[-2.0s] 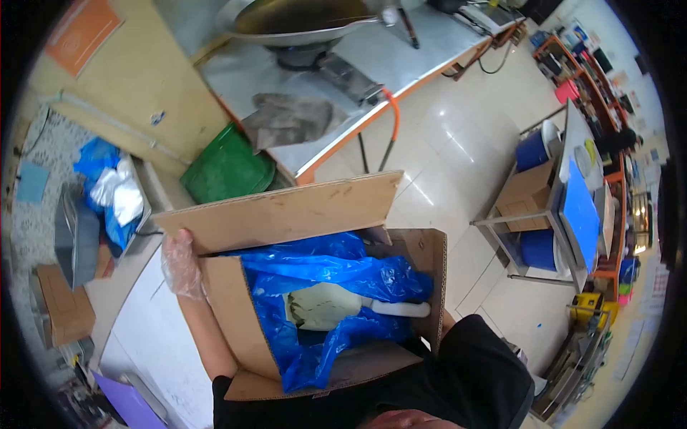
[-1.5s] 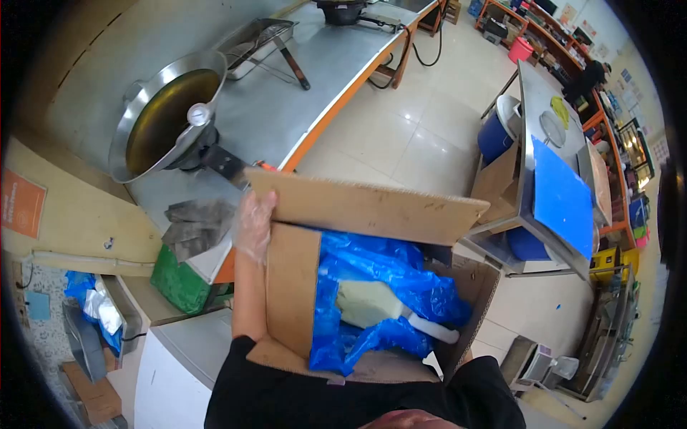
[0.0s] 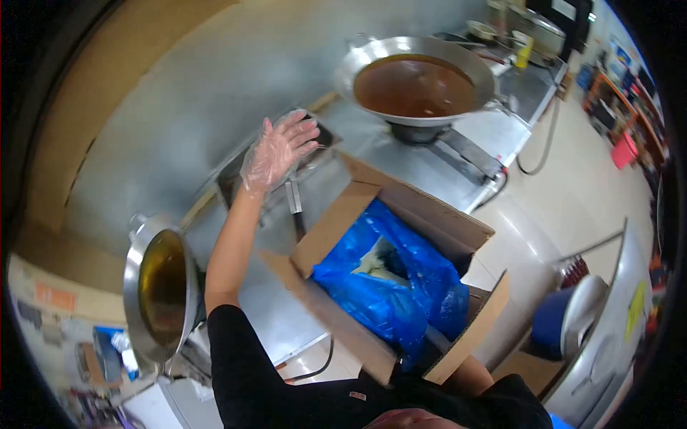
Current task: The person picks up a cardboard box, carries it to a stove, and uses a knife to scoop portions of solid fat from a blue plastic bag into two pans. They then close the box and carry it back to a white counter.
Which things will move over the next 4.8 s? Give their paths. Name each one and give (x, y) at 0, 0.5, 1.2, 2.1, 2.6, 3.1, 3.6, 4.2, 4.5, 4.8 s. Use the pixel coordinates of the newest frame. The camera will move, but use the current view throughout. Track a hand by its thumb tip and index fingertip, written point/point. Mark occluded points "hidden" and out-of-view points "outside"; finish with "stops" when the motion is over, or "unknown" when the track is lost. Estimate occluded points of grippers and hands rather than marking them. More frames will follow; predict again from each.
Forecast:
cardboard box: (386, 273) (396, 286) stops
blue plastic bag: (392, 284) (419, 321) (424, 307) (410, 311) (399, 320) (399, 319) (396, 326) stops
white-handled knife: (435, 338) (437, 336) (443, 332) (447, 303) (438, 307) (444, 312) (454, 316) (457, 317) (454, 315) (488, 239)
ragged chunk of pale fat: hidden hidden hidden (416, 295) (403, 293) (417, 296) (430, 306) (425, 307) (411, 304) (437, 212)
left hand: (265, 120)/(306, 115) (219, 425)/(244, 363) (417, 313)/(443, 286) (369, 369)/(370, 364) (378, 364)/(364, 368) (373, 364)/(361, 363) stops
right hand: (431, 308)/(421, 309) (584, 345)/(569, 312) (446, 344)/(456, 319) (463, 308)/(458, 300) (449, 315)/(448, 304) (459, 327)/(455, 312) (471, 329)/(475, 313) (477, 334)/(481, 318) (483, 338)/(485, 320) (514, 269)/(519, 248)

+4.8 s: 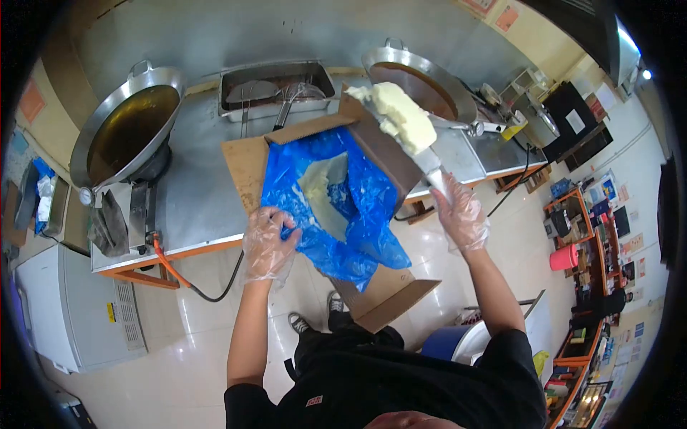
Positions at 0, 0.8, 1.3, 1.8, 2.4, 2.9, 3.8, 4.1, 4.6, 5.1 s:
blue plastic bag: (327, 206) (334, 202) (332, 205) (334, 206) (352, 202) (340, 203) (320, 216) stops
white-handled knife: (424, 159) (435, 117) (427, 103) (449, 90) (440, 111) (445, 136) (387, 241) (410, 245) (354, 268) (363, 263)
ragged chunk of pale fat: (400, 115) (426, 98) (430, 98) hidden hidden hidden hidden hidden hidden hidden
left hand: (295, 234)/(288, 227) (297, 233)/(288, 227) (297, 232)/(287, 226) (296, 234)/(287, 226) (372, 285)/(365, 274) (359, 284)/(337, 292) (287, 285)/(285, 279) (291, 296)/(280, 288) (297, 295)/(299, 290) (295, 295)/(297, 291)
right hand: (437, 190)/(444, 177) (441, 127)/(446, 128) (443, 113)/(442, 125) (466, 105)/(460, 119) (452, 117)/(443, 120) (461, 154)/(453, 158) (413, 275)/(412, 260) (438, 276)/(437, 263) (386, 294)/(382, 282) (405, 290)/(399, 273)

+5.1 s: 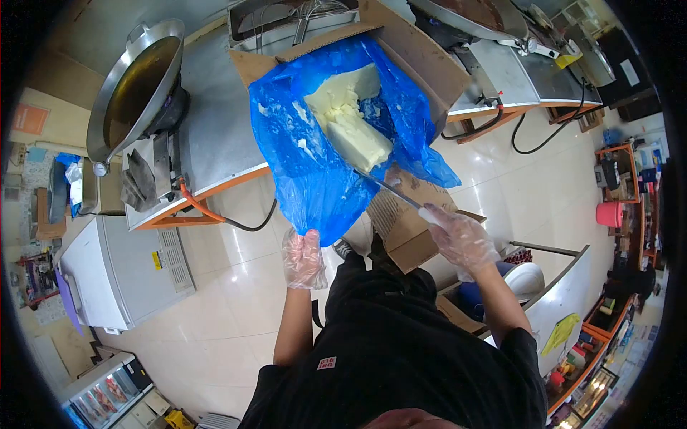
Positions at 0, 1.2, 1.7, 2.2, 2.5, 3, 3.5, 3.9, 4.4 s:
white-handled knife: (392, 191) (385, 183) (383, 180) (390, 175) (400, 168) (409, 140) (502, 44) (505, 24) (493, 29)
thick slab of pale fat: (360, 140) (360, 142) (361, 142) (361, 138) (362, 129) (358, 89) outside outside (467, 3)
left hand: (311, 230)/(316, 224) (330, 226)/(329, 226) (317, 227)/(320, 238) (304, 228)/(305, 243) (300, 226)/(304, 237) (301, 225)/(306, 231) (299, 223)/(304, 238) (304, 227)/(309, 242) (310, 228)/(313, 244)
right hand: (439, 228)/(434, 205) (398, 214)/(407, 205) (393, 205)/(403, 197) (405, 202)/(414, 199) (421, 206)/(431, 195) (437, 182)/(443, 173) (518, 84)/(521, 84) (515, 43)/(524, 49) (508, 45)/(513, 46)

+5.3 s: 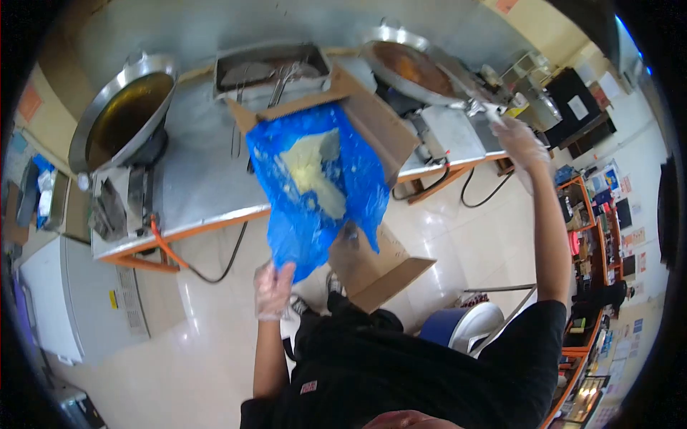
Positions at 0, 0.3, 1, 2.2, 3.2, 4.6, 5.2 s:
white-handled knife: (470, 91) (387, 173) (362, 219) (353, 252) (333, 227) (386, 182) (443, 87)
narrow strip of pale fat: (331, 199) (331, 199) (331, 199) (318, 195) (316, 181) (367, 122) (428, 64)
left hand: (289, 261)/(290, 271) (293, 267)/(291, 277) (294, 269)/(294, 282) (286, 261)/(281, 252) (294, 271)/(292, 267) stops
right hand: (493, 125)/(499, 123) (433, 216)/(429, 219) (386, 239)/(383, 250) (391, 289)/(393, 295) (349, 252)/(352, 254) (403, 231)/(401, 230) (451, 102)/(456, 108)

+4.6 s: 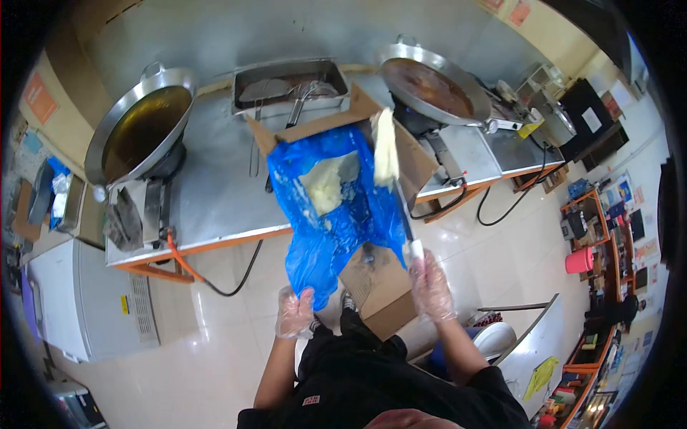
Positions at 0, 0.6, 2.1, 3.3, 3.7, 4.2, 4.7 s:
white-handled knife: (404, 209) (461, 109) (452, 103) (372, 225) (368, 209) (326, 174) (342, 175)
narrow strip of pale fat: (385, 148) (445, 84) hidden hidden hidden hidden hidden
right hand: (419, 259)/(417, 257) (468, 125)/(473, 130) (460, 120)/(451, 127) (409, 274)/(405, 276) (409, 228)/(406, 214) (354, 159)/(347, 160) (374, 169)/(368, 168)

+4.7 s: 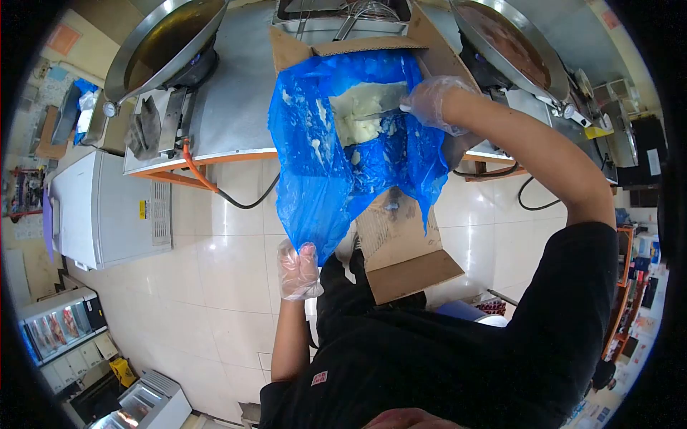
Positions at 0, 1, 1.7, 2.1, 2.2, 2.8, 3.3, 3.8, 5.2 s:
white-handled knife: (381, 105) (366, 111) (394, 143) (394, 162) (391, 159) (379, 168) (379, 170) (368, 174) (373, 181)
small lump of pale fat: hidden hidden (351, 134) (351, 134) (351, 134) (353, 133) (358, 130) (358, 132) (378, 130)
left hand: (308, 242)/(301, 238) (305, 241)/(307, 247) (306, 239)/(310, 238) (309, 240)/(311, 236) (310, 242)/(313, 238) (317, 245)/(320, 241) (314, 249)/(311, 242) (309, 248)/(305, 241) (279, 251)/(277, 249)
right hand: (421, 109)/(416, 105) (405, 106)/(400, 102) (427, 168)/(427, 152) (415, 204)/(418, 188) (409, 210)/(412, 195) (388, 211)/(394, 201) (388, 208)/(394, 201) (378, 200)/(377, 189) (382, 207)/(382, 207)

